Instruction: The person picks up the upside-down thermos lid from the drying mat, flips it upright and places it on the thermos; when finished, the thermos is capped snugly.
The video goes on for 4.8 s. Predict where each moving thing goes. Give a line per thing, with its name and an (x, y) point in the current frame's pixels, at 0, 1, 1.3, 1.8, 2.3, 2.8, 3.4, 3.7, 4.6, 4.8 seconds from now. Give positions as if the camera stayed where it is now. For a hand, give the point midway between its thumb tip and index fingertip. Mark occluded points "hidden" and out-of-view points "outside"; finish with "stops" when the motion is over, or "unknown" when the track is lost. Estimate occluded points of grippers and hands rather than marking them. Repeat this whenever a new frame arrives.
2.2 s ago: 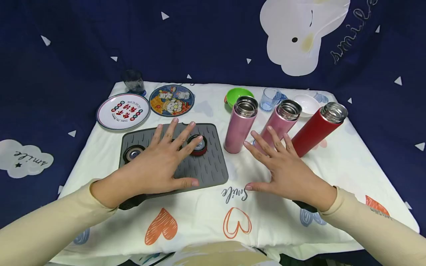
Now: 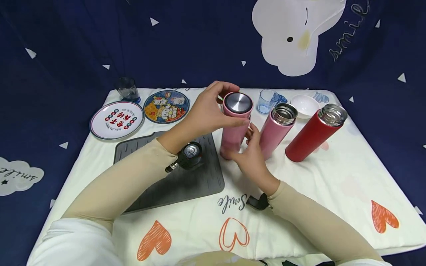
right hand: (231, 135) (223, 132) stops

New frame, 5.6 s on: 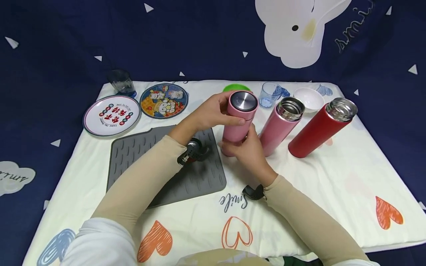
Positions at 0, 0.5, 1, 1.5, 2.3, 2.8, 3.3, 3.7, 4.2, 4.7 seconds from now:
pink thermos lid: hidden (164, 156) (163, 155) (212, 174) (224, 169) (221, 168) (268, 150) (277, 155) stops
pink thermos body: (280, 126) (280, 126) (280, 126) (280, 126) (280, 126) (280, 130) (266, 176) (261, 181) (260, 182) (258, 175)
left hand: (242, 108) (169, 140) (155, 157) (205, 175) (222, 175) (221, 173) (265, 155) (274, 154) (276, 155) (276, 159)
right hand: (226, 131) (244, 171) (240, 175) (212, 171) (252, 168) (259, 140) (244, 182) stops

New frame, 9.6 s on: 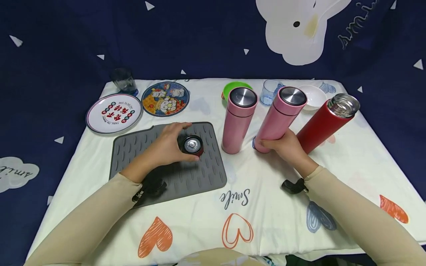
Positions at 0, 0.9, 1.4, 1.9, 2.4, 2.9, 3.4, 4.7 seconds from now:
red thermos lid: (192, 146) (207, 152) (236, 166) (228, 163) (220, 158) (232, 149) (281, 139) (281, 150)
red thermos body: (326, 125) (326, 125) (326, 125) (326, 125) (322, 126) (280, 162) (264, 169) (261, 175)
left hand: (190, 141) (208, 156) (233, 167) (230, 168) (221, 161) (233, 152) (282, 143) (281, 151)
right hand: (259, 134) (247, 171) (233, 169) unknown

